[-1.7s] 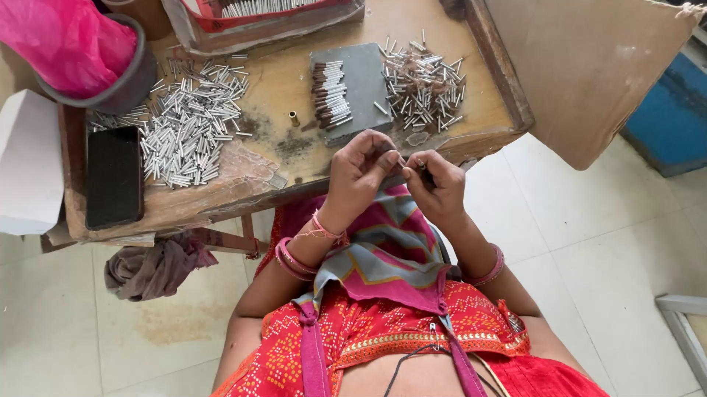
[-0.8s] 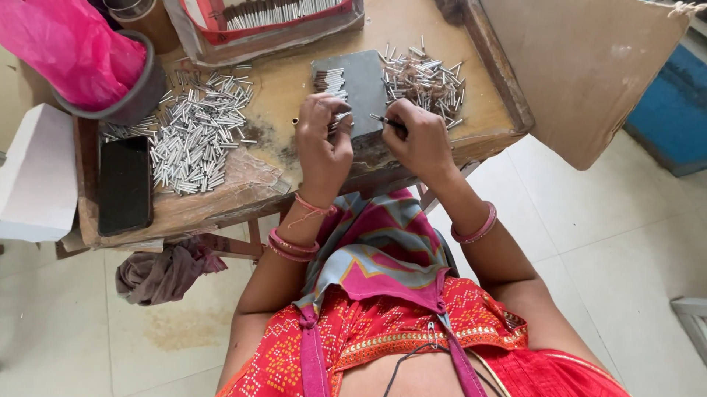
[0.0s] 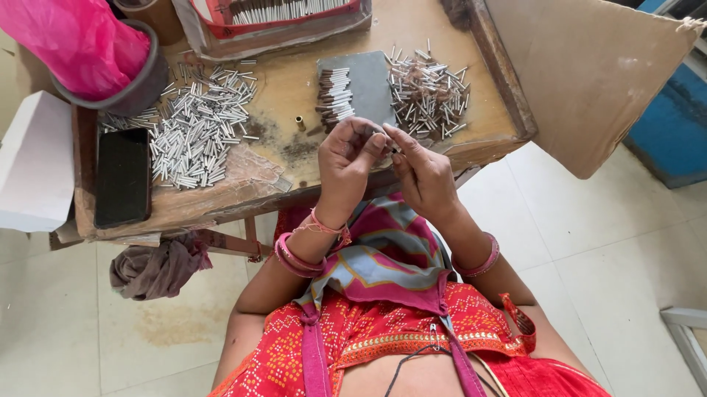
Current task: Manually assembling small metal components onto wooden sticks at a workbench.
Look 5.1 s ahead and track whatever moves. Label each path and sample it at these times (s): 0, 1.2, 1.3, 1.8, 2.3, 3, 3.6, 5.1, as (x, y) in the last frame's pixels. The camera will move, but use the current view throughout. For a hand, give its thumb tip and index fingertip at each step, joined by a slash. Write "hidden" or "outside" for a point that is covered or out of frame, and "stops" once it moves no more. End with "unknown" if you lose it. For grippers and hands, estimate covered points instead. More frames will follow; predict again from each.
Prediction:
thin black needle tool: (398, 152) (430, 177) (427, 181) (430, 186) (434, 121) (430, 125) (414, 149) (440, 180)
small metal tube with brown bristles: (390, 143) (405, 164) (405, 165) (407, 171) hidden hidden hidden hidden
small metal tube with brown bristles: hidden hidden hidden hidden hidden (406, 118) (400, 136) (418, 164)
left hand: (379, 135)/(378, 133) (400, 163)/(398, 154) (399, 165)/(398, 160) (401, 164)/(398, 161) (362, 126)/(362, 120) (392, 126)/(404, 109) (391, 130)/(389, 127) (414, 162)/(410, 156)
right hand: (397, 153)/(389, 124) (407, 168)/(410, 167) (404, 172)/(408, 169) (411, 177)/(413, 176) (424, 114)/(433, 108) (415, 123)/(411, 113) (402, 142)/(402, 107) (419, 169)/(421, 169)

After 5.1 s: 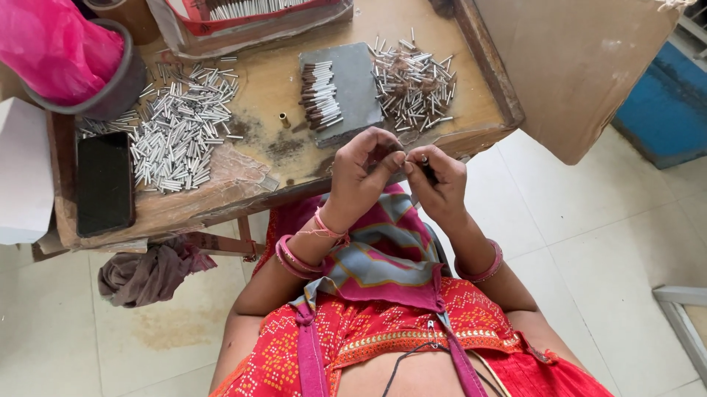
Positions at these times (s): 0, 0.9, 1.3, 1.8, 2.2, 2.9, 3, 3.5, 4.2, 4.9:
thin black needle tool: (429, 172) (424, 129) (423, 139) (421, 129) (431, 115) (403, 131) (403, 136) (429, 160) (421, 179) (426, 179)
small metal tube with brown bristles: (405, 158) (329, 114) hidden hidden hidden hidden hidden hidden hidden hidden
small metal tube with brown bristles: hidden hidden (406, 139) (400, 129) (403, 111) (390, 120) (391, 126) (401, 145) (399, 156) (404, 161)
left hand: (401, 156)/(397, 149) (329, 114)/(320, 99) (358, 129)/(364, 119) (383, 149)/(388, 140) (394, 118)/(388, 100) (383, 115)/(382, 114) (386, 123)/(384, 121) (395, 145)/(396, 134) (392, 148)/(393, 149) (402, 161)/(398, 157)
right hand: (408, 163)/(409, 162) (416, 125)/(422, 119) (412, 141)/(416, 133) (410, 130)/(416, 120) (410, 116)/(415, 108) (402, 131)/(391, 104) (402, 136)/(391, 107) (406, 151)/(412, 148) (405, 166)/(405, 163) (407, 167)/(409, 163)

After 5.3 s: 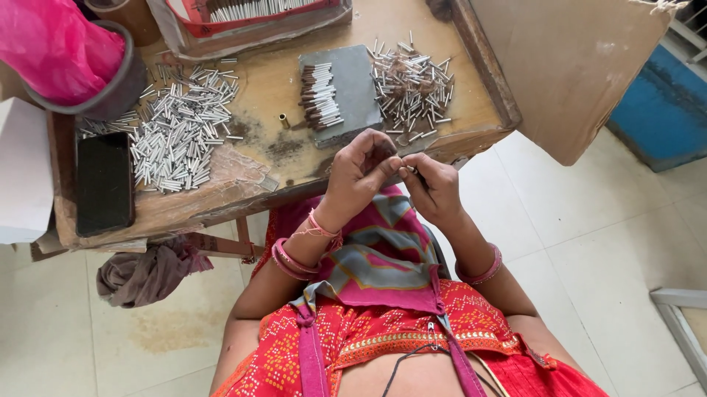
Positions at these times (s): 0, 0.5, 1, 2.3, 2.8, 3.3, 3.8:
thin black needle tool: (422, 180) (406, 136) (416, 141) (424, 171) (422, 176) (427, 185) (434, 139)
small metal tube with brown bristles: (403, 165) (331, 120) hidden hidden hidden hidden hidden
small metal tube with brown bristles: hidden (392, 133) (386, 130) (397, 153) (401, 158) (404, 171) (374, 140)
left hand: (398, 161)/(391, 153) (329, 124)/(318, 105) (380, 125)/(381, 125) (386, 148)/(386, 144) (394, 159)/(395, 153) (402, 164)/(399, 160) (361, 143)/(363, 139)
right hand: (402, 167)/(404, 164) (400, 135)/(406, 131) (393, 139)/(394, 130) (403, 160)/(408, 158) (402, 165)/(405, 162) (410, 174)/(412, 172) (427, 135)/(429, 132)

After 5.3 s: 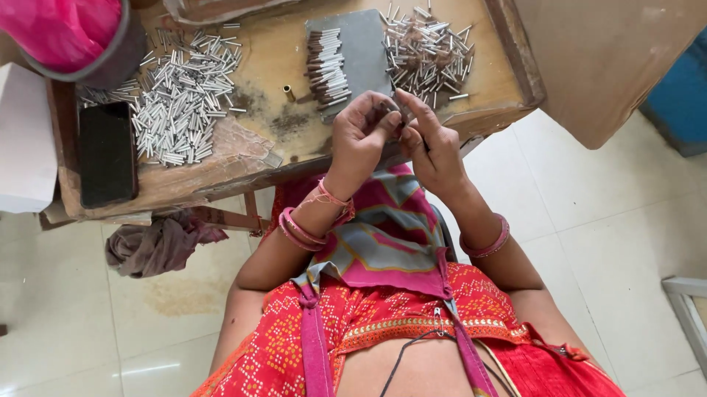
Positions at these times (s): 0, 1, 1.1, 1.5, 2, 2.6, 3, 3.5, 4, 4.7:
thin black needle tool: (421, 137) (438, 156) (435, 163) (436, 166) (416, 183) (402, 195) (436, 179) (436, 163) (423, 158) (422, 158)
small metal tube with brown bristles: (403, 119) (413, 144) (413, 147) (412, 152) (381, 129) (342, 89) hidden hidden hidden hidden
small metal tube with brown bristles: hidden hidden hidden hidden hidden hidden (415, 169) (409, 158) (410, 141) (410, 148)
left hand: (395, 117)/(394, 114) (406, 143)/(403, 135) (407, 145)/(404, 137) (410, 149)/(405, 144) (378, 134)/(377, 124) (345, 88)/(343, 81) (402, 173)/(426, 156) (408, 153)/(405, 147) (395, 130)/(395, 125) (398, 137)/(396, 129)
right hand: (406, 125)/(402, 90) (417, 144)/(420, 145) (411, 152)/(416, 149) (416, 154)/(422, 152) (386, 180)/(390, 176) (382, 194)/(388, 189) (426, 159)/(422, 159) (419, 158)/(412, 165) (418, 150)/(410, 128) (419, 157)/(413, 127)

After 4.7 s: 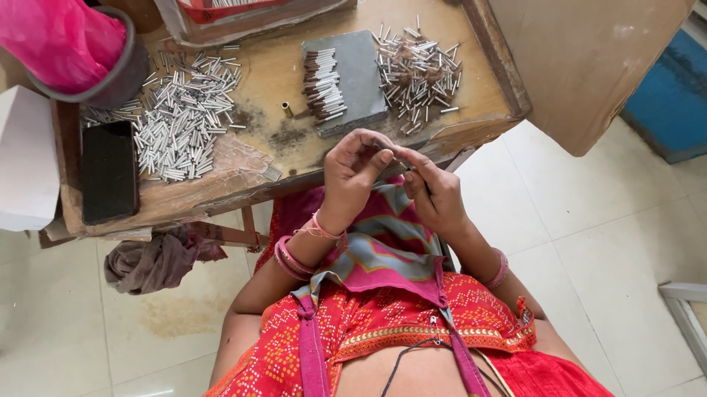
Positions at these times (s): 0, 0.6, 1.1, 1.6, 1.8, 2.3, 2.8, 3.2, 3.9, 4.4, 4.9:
thin black needle tool: (413, 173) (430, 186) (432, 186) (427, 182) (460, 110) (443, 123) (408, 125) (414, 150) (435, 165) (436, 173) (432, 172)
small metal tube with brown bristles: (401, 163) (403, 167) (404, 172) (406, 170) (367, 121) hidden hidden hidden hidden hidden hidden
small metal tube with brown bristles: (450, 110) (450, 110) (450, 110) (450, 110) (450, 110) (422, 120) (397, 115) (401, 136) (407, 150) (410, 153) (412, 158)
left hand: (389, 153)/(386, 146) (394, 162)/(395, 157) (402, 173)/(399, 166) (400, 171)/(395, 161) (360, 122)/(357, 118) (393, 109)/(389, 96) (387, 100)/(387, 101) (395, 132)/(393, 128) (400, 145)/(401, 140) (407, 156)/(403, 149) (406, 158)/(402, 146)
right hand: (409, 172)/(403, 143) (409, 174)/(415, 175) (407, 178)/(412, 172) (409, 170)/(413, 168) (455, 106)/(458, 106) (422, 121)/(428, 118) (409, 126)/(399, 103) (403, 141)/(400, 108) (412, 155)/(419, 154) stops

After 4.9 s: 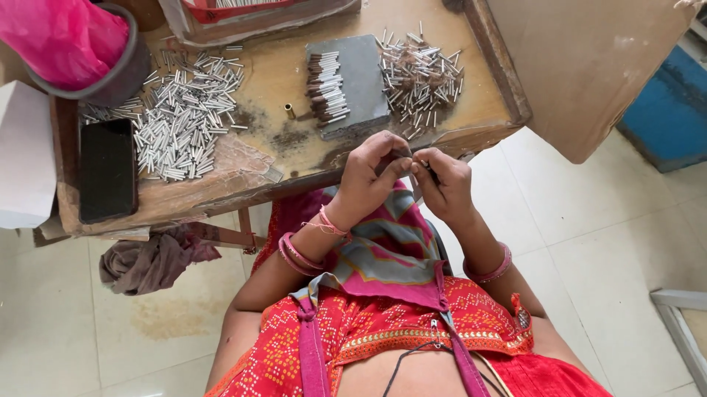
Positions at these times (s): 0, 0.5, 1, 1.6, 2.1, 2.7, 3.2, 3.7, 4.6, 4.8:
thin black needle tool: (432, 174) (416, 140) (429, 120) (408, 139) (426, 164) (433, 171) (434, 177) (430, 169) (421, 135) (406, 136)
small metal tube with brown bristles: hidden (401, 134) (403, 114) (395, 128) (404, 148) (407, 156) (411, 160) (401, 157) hidden hidden
left hand: (407, 160)/(403, 149) (354, 105)/(355, 99) (399, 117)/(396, 109) (388, 119)/(386, 118) (393, 140)/(391, 136) (397, 149)/(397, 145) (409, 162)/(404, 157) (395, 158)/(389, 151) (390, 116)/(388, 114) (379, 110)/(378, 111)
right hand: (414, 162)/(415, 160) (407, 136)/(414, 133) (405, 120)/(408, 114) (403, 137)/(398, 104) (406, 153)/(403, 141) (415, 159)/(418, 157) (413, 165)/(416, 165) (410, 159)/(412, 157) (408, 130)/(408, 122) (407, 138)/(397, 114)

